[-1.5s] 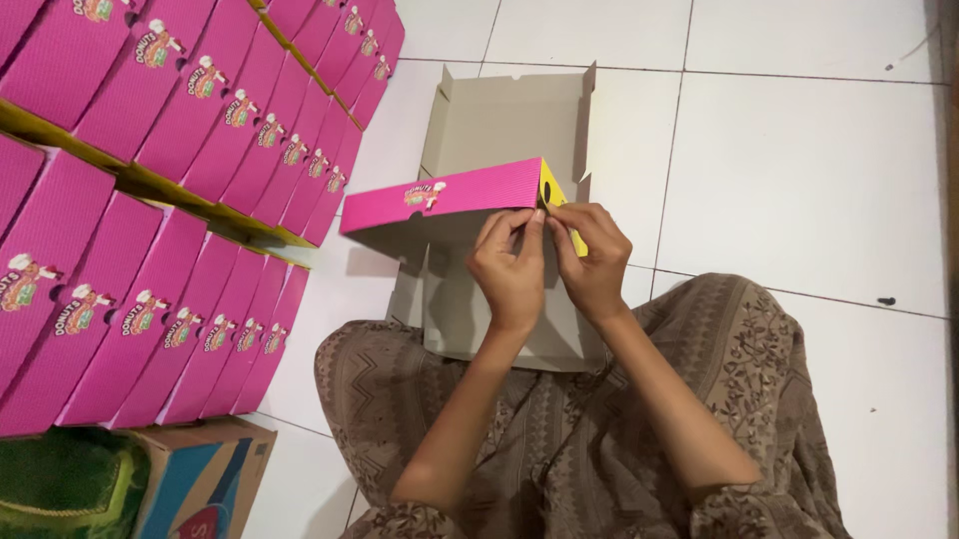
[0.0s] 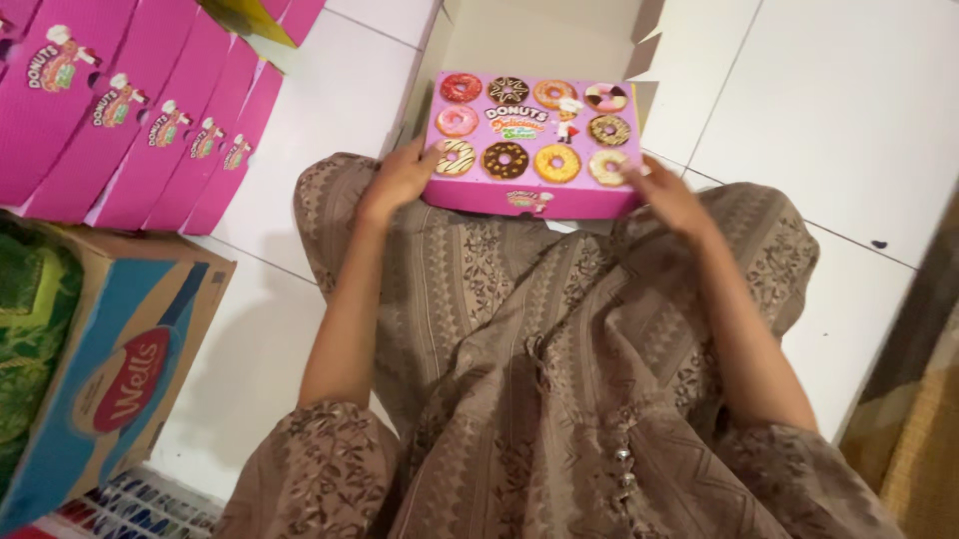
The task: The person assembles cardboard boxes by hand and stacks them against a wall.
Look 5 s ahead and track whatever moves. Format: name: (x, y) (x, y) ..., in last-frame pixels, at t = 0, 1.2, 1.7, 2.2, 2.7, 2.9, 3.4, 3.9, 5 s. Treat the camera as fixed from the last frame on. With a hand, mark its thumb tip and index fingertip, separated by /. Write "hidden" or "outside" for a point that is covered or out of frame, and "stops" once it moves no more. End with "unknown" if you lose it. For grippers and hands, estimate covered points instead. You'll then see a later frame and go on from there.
pink donut box: (532, 142) (537, 118) (535, 115) (514, 86) hidden hidden outside hidden hidden
pink donut box: (547, 33) (547, 33) (547, 33) (547, 33) (547, 33) (547, 33) (547, 33) (527, 41) (539, 14)
left hand: (439, 149)/(433, 132) (446, 144)/(435, 143) (446, 147)/(456, 149) (416, 134)/(417, 134) outside unknown
right hand: (628, 169)/(634, 157) (626, 154)/(623, 168) (629, 142)/(624, 152) (633, 125)/(628, 119) outside unknown

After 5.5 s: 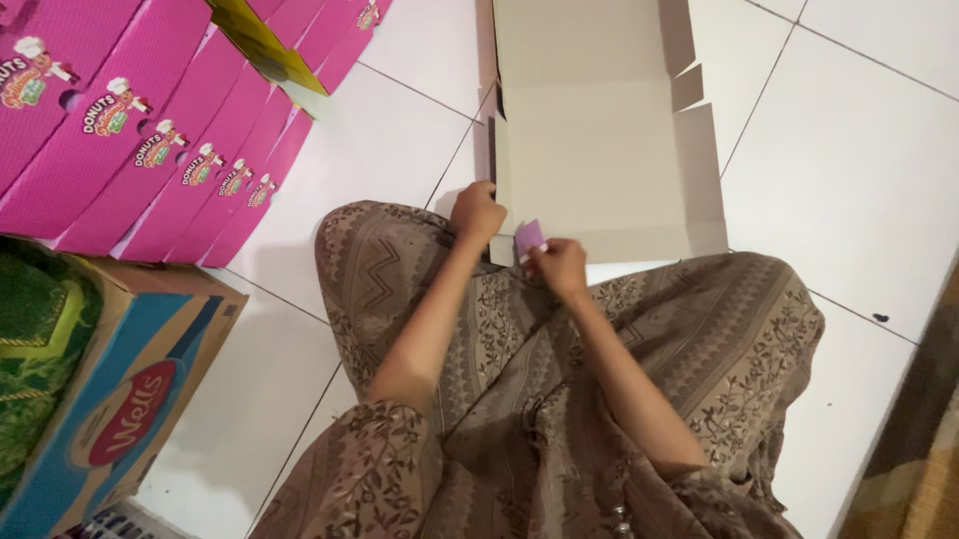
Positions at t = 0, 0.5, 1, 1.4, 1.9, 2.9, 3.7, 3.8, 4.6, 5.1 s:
pink donut box: (599, 97) (602, 113) (601, 114) (604, 101) (607, 97) (599, 83) (588, 83) (589, 84) (578, 93) (572, 101)
left hand: (497, 204)/(497, 192) (518, 226)/(501, 205) (525, 224)/(506, 205) (527, 219)/(517, 208) (534, 206)/(515, 184) (507, 136)/(513, 106) (514, 60)/(510, 65) (519, 73)/(505, 60) (685, 106)/(644, 123) (632, 109)/(641, 99)
right hand: (533, 248)/(532, 257) (539, 223)/(538, 223) (535, 223)/(534, 221) (531, 221)/(535, 212) (537, 218)/(543, 221) (588, 145)/(618, 105) (562, 119)/(555, 105) (556, 136)/(550, 119) (665, 132)/(663, 116) (658, 146)/(665, 161)

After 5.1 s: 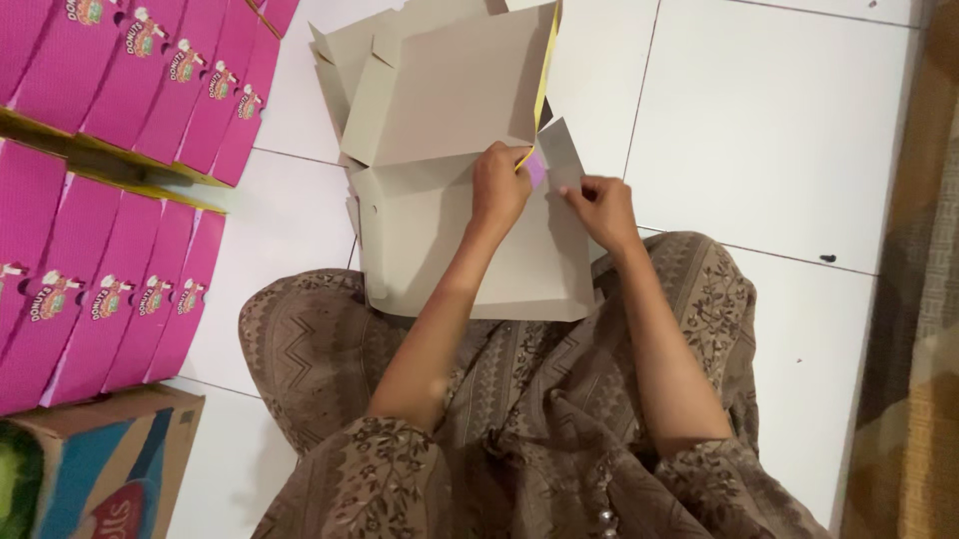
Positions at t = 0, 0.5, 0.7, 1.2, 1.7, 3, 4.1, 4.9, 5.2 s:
pink donut box: (465, 168) (460, 171) (453, 167) (454, 171) (452, 167) (451, 184) (476, 184) (498, 188) (510, 193)
left hand: (524, 164)/(532, 151) (533, 187)/(537, 163) (532, 184)/(534, 160) (534, 189)/(534, 165) (548, 206)/(541, 174) (382, 217)/(366, 213) (402, 223)/(393, 216) (407, 237)/(403, 228) (414, 237)/(406, 232)
right hand: (563, 190)/(575, 201) (544, 173)/(546, 189) (545, 175)/(548, 190) (558, 178)/(553, 184) (546, 193)/(548, 193) (386, 222)/(384, 218) (407, 230)/(408, 220) (442, 227)/(437, 234) (429, 237)/(435, 236)

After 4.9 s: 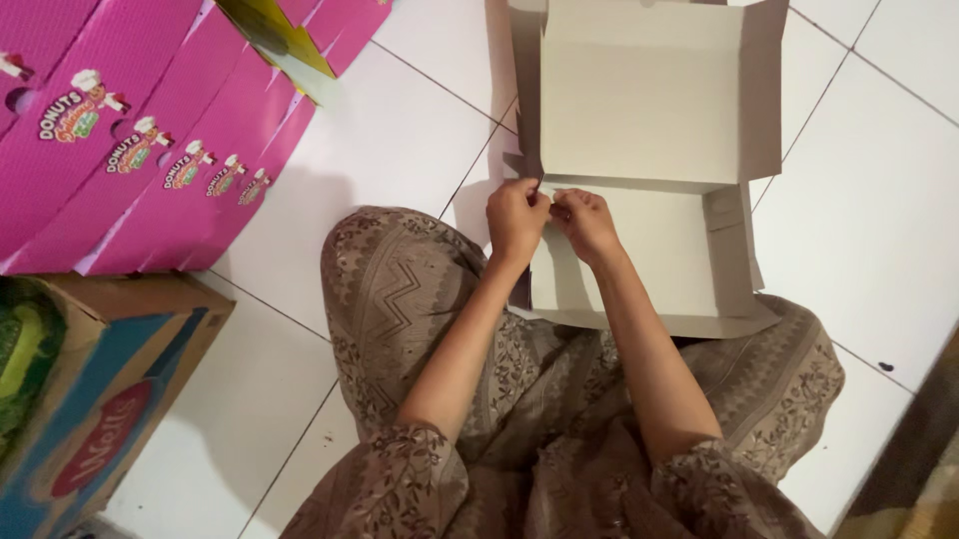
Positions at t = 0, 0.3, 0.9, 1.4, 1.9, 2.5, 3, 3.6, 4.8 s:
pink donut box: (647, 177) (650, 186) (600, 155) (607, 171) (604, 167) (591, 156) (579, 141) (570, 134) (641, 224)
left hand: (541, 194)/(537, 184) (540, 196)/(534, 188) (670, 329)/(664, 323) (620, 262)/(612, 267) (625, 253)/(615, 257) (629, 253)/(614, 259) (608, 258)/(609, 238) (603, 258)/(602, 255) (783, 70)/(788, 60)
right hand: (561, 195)/(552, 200) (541, 200)/(545, 201) (665, 268)/(671, 279) (648, 288)/(647, 298) (633, 267)/(640, 280) (635, 269)/(632, 276) (624, 264)/(622, 268) (698, 197)/(689, 211) (834, 152)/(832, 157)

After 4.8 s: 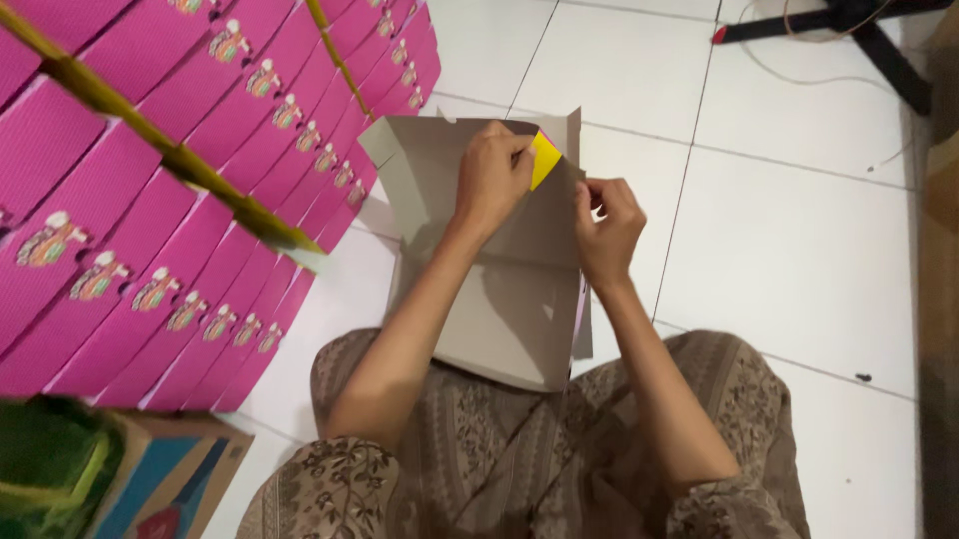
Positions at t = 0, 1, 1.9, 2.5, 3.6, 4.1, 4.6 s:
pink donut box: (487, 258) (454, 247) (487, 247) (474, 241) (512, 238) (532, 227) (519, 238)
left hand: (529, 150)/(532, 145) (555, 244)/(562, 219) (401, 232)/(394, 201) (402, 209)/(392, 194) (442, 204)/(409, 156) (466, 174)/(450, 171) (423, 211)/(437, 188)
right hand: (579, 185)/(582, 188) (556, 225)/(566, 205) (408, 207)/(415, 198) (426, 216)/(427, 207) (489, 265)/(481, 264) (619, 185)/(620, 198) (621, 230)/(625, 223)

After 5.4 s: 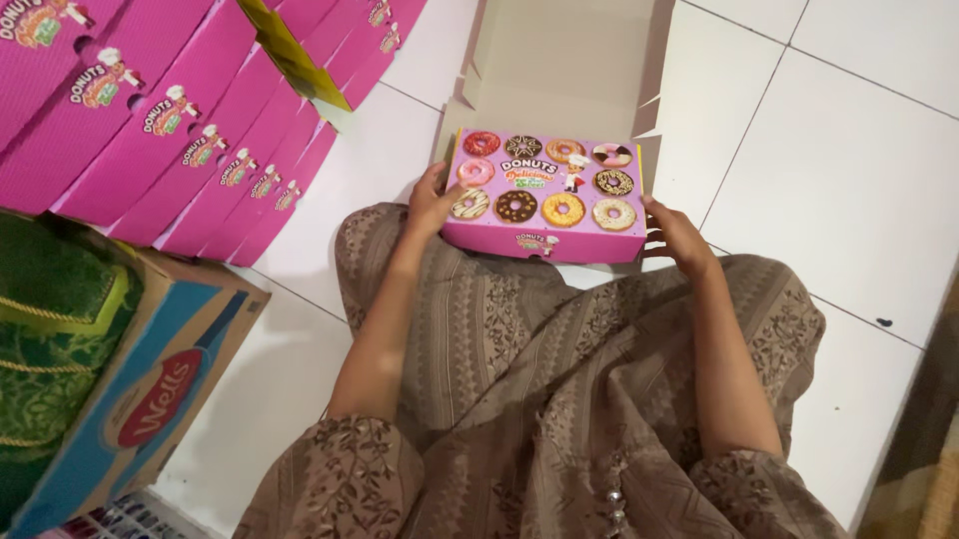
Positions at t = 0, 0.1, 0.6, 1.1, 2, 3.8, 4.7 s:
pink donut box: (545, 192) (546, 190) (553, 183) (551, 177) (560, 170) hidden hidden
flat cardboard box blank: (566, 82) (566, 82) (566, 82) (566, 82) (566, 82) (566, 82) (594, 117)
left hand: (463, 186)/(446, 163) (464, 183)/(447, 166) (468, 186)/(456, 194) (479, 189)/(476, 201) (470, 191)/(468, 200) unknown
right hand: (647, 200)/(633, 212) (637, 209)/(628, 222) (630, 216)/(629, 228) (626, 214)/(626, 229) (632, 206)/(628, 221) (131, 71)/outside (509, 261)/(517, 247)

